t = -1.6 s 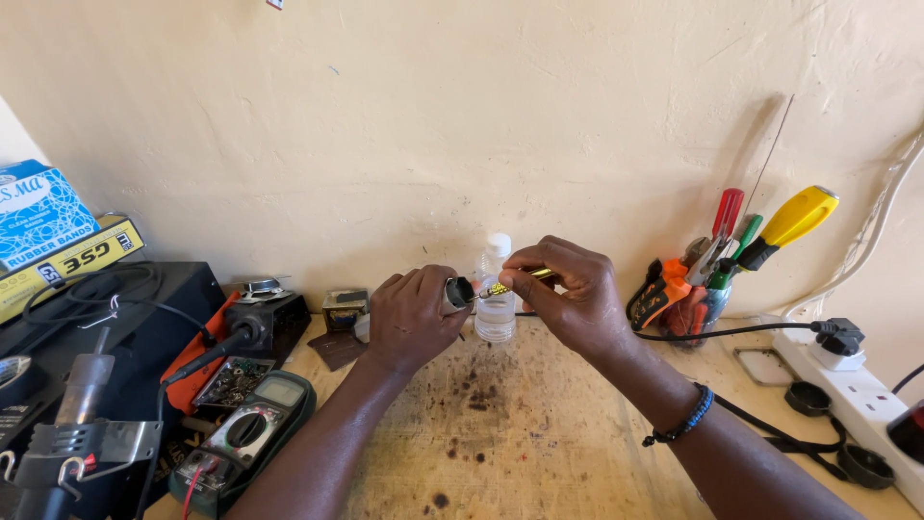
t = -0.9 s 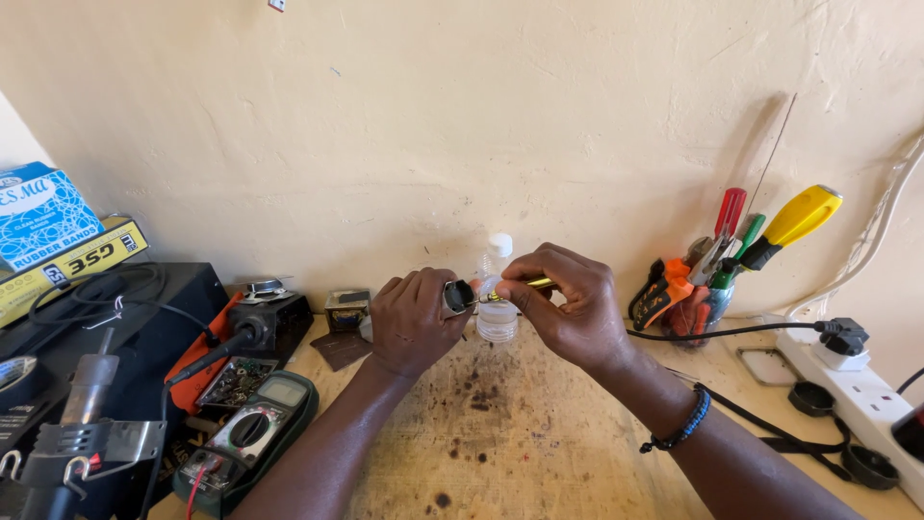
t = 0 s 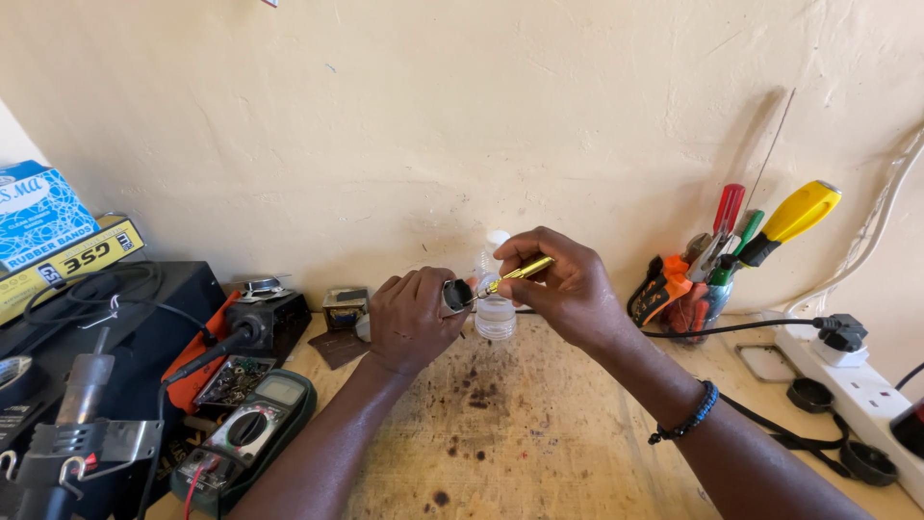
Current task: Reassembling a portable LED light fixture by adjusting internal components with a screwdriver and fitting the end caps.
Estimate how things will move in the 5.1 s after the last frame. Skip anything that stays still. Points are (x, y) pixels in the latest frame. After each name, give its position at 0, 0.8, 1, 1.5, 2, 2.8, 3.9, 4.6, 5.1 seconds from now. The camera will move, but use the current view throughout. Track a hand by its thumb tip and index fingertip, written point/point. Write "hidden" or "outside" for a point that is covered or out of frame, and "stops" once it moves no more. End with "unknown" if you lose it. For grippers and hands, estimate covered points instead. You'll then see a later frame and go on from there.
small gold precision screwdriver: (514, 276) (515, 282) (515, 280) (519, 281) (518, 283) (519, 284) (507, 284) (507, 283) (494, 291)
right hand: (495, 289)/(500, 257) (496, 284)/(495, 268) (497, 286)/(498, 270) (499, 287)/(503, 277) (500, 284)/(507, 276) (499, 286)/(506, 278) (487, 289)/(491, 276) (489, 286)/(490, 266) (472, 295)/(476, 275)

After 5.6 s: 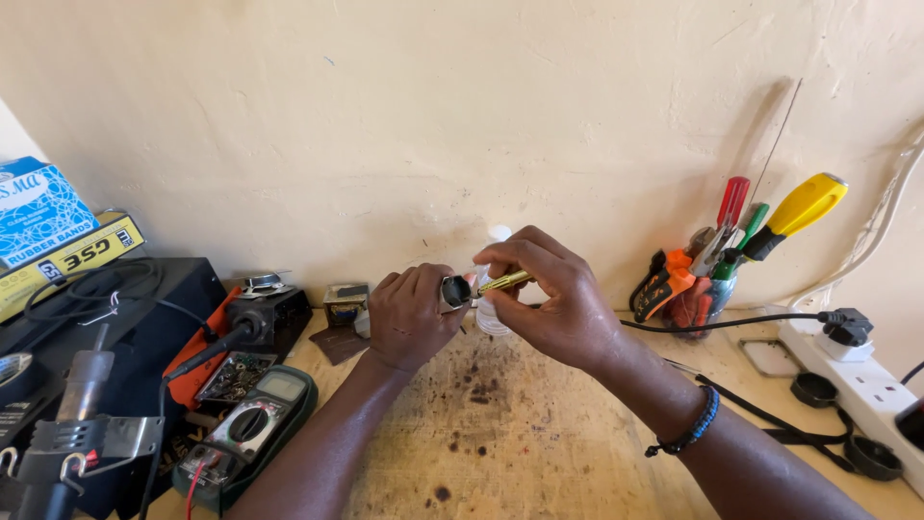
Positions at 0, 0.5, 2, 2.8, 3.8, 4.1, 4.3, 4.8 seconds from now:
right hand: (479, 286)/(478, 262) (489, 283)/(488, 262) (486, 281)/(484, 263) (485, 282)/(483, 266) (491, 267)/(490, 254) (489, 280)/(487, 251) (490, 279)/(496, 257) (483, 283)/(483, 247)

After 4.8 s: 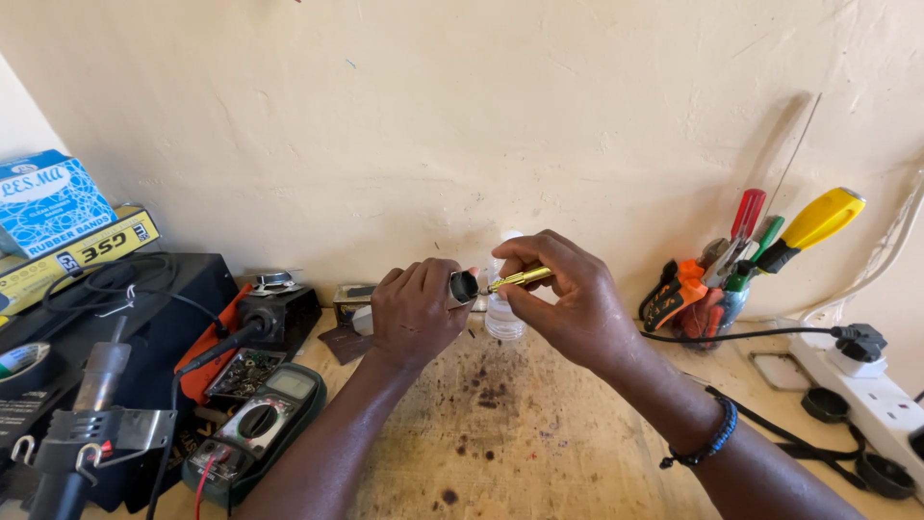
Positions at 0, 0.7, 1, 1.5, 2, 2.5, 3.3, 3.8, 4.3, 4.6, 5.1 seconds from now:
small gold precision screwdriver: (517, 279) (538, 270) (533, 269) (528, 273) (529, 271) (528, 267) (530, 263) stops
left hand: (466, 275)/(452, 274) (486, 287)/(468, 281) (481, 285)/(463, 280) (490, 291)/(468, 284) (493, 294)/(468, 285) (489, 296)/(468, 284) stops
right hand: (494, 287)/(495, 251) (511, 270)/(533, 230) (514, 266)/(532, 242) (511, 268)/(526, 256) (511, 269)/(525, 256) (520, 254)/(516, 237) (524, 271)/(522, 239) (523, 271)/(522, 236) (522, 264)/(524, 243) (527, 249)/(524, 251) (522, 267)/(525, 250)

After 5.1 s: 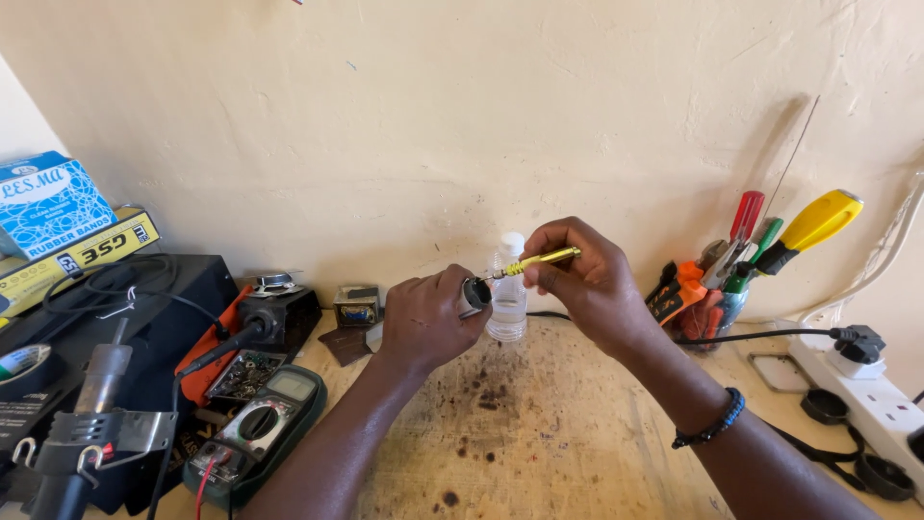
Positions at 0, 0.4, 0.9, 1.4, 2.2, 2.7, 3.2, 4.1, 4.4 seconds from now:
right hand: (524, 268)/(528, 251) (524, 275)/(527, 253) (519, 274)/(525, 255) (515, 274)/(520, 242) (518, 262)/(523, 244) (508, 281)/(515, 237) (523, 271)/(522, 231) (522, 258)/(525, 248) (523, 257)/(522, 241)

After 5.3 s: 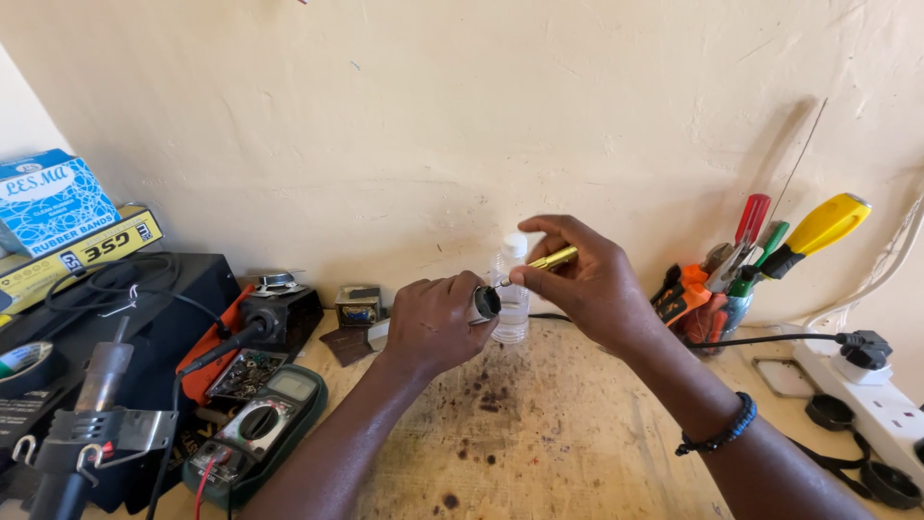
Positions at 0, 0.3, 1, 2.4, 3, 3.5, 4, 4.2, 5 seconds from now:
white tubular LED light body: (476, 303) (478, 308) (471, 300) (456, 299) (456, 329) (448, 342) (454, 343) (458, 348) (523, 358)
small gold precision screwdriver: (539, 267) (539, 270) (535, 267) (576, 292) (544, 344) (562, 347) stops
left hand: (490, 304)/(477, 291) (492, 305)/(479, 292) (483, 300)/(471, 288) (488, 291)/(465, 286) (536, 338)/(502, 314) (540, 350)/(508, 315) (532, 353)/(509, 322) (523, 352)/(513, 321) (556, 387)/(530, 344)
right hand: (515, 276)/(524, 229) (521, 262)/(528, 244) (524, 273)/(522, 243) (567, 310)/(564, 289) (548, 347)/(541, 338) (527, 340)/(515, 310) (524, 347)/(524, 319) (532, 346)/(533, 320) (674, 322)/(656, 329)

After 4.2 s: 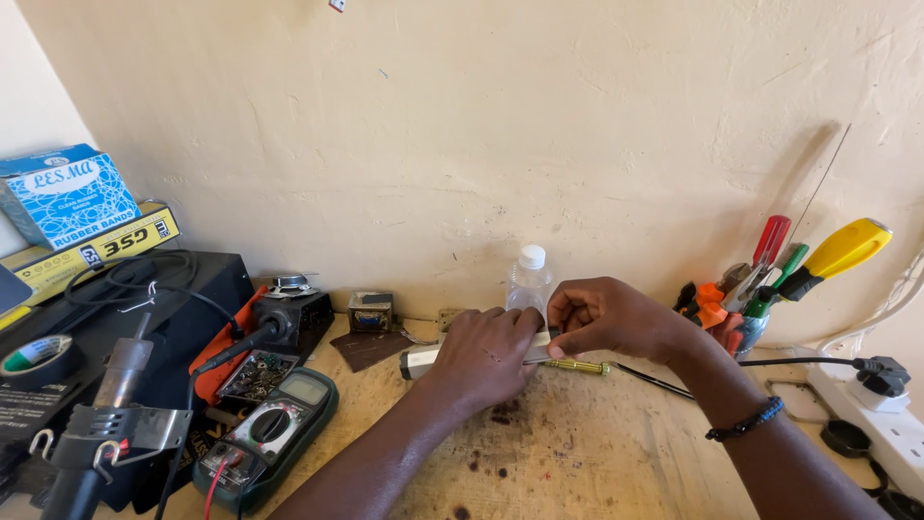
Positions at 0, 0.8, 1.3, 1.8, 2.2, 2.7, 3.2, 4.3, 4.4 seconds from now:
white tubular LED light body: (474, 355) (538, 369) (551, 377) (553, 383) (552, 383) (552, 383) (515, 352) (505, 334) (507, 333)
round black end cap: (845, 441) (845, 441) (845, 441) (844, 441) (843, 442) (798, 439) (608, 391) (575, 336) (576, 332)
black end cap with strap: (904, 510) (904, 510) (904, 510) (904, 510) (904, 510) (858, 491) (632, 407) (609, 389) (611, 388)
left hand: (539, 363)/(529, 330) (572, 399)/(546, 355) (584, 407)/(560, 360) (585, 414)/(564, 366) (584, 416)/(565, 365) (584, 415)/(565, 366) (546, 376)/(530, 337) (520, 355)/(525, 339) (512, 354)/(523, 337)
right hand: (550, 357)/(550, 331) (694, 339)/(676, 345) (835, 380)/(817, 392) (840, 435)/(823, 401) (846, 450)/(870, 441) (849, 454)/(798, 430) (628, 398)/(602, 378) (560, 361)/(559, 317) (559, 356)/(560, 315)

